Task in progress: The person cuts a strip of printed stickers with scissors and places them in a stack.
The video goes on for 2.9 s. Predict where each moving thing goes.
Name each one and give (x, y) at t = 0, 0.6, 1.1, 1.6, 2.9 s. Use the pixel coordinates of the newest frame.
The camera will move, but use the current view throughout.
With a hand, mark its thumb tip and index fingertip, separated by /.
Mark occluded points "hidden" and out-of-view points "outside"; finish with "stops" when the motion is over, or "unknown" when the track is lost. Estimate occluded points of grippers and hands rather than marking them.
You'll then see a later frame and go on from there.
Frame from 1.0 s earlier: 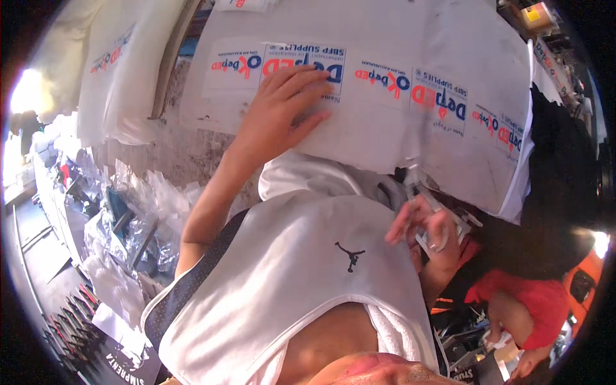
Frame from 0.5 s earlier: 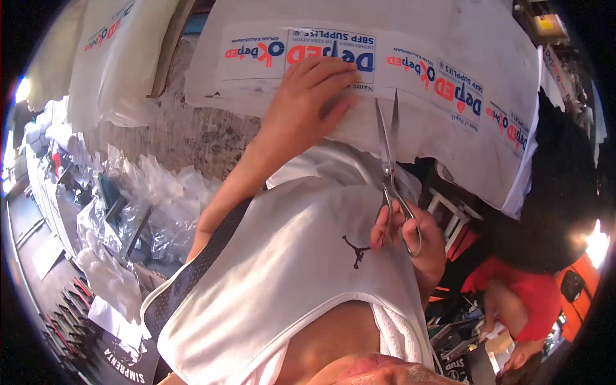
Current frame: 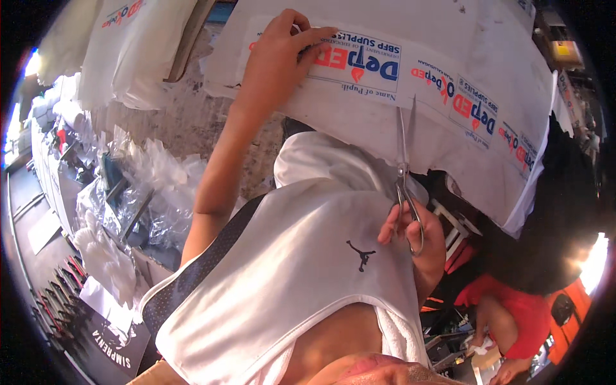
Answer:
left hand: (315, 47)/(331, 32) (297, 24)/(310, 16) (223, 22)/(224, 10) (227, 34)/(228, 24) (287, 16)/(313, 23)
right hand: (416, 228)/(393, 222) (417, 224)/(392, 218) (404, 218)/(386, 217) (406, 217)/(386, 215) (415, 213)/(393, 206)

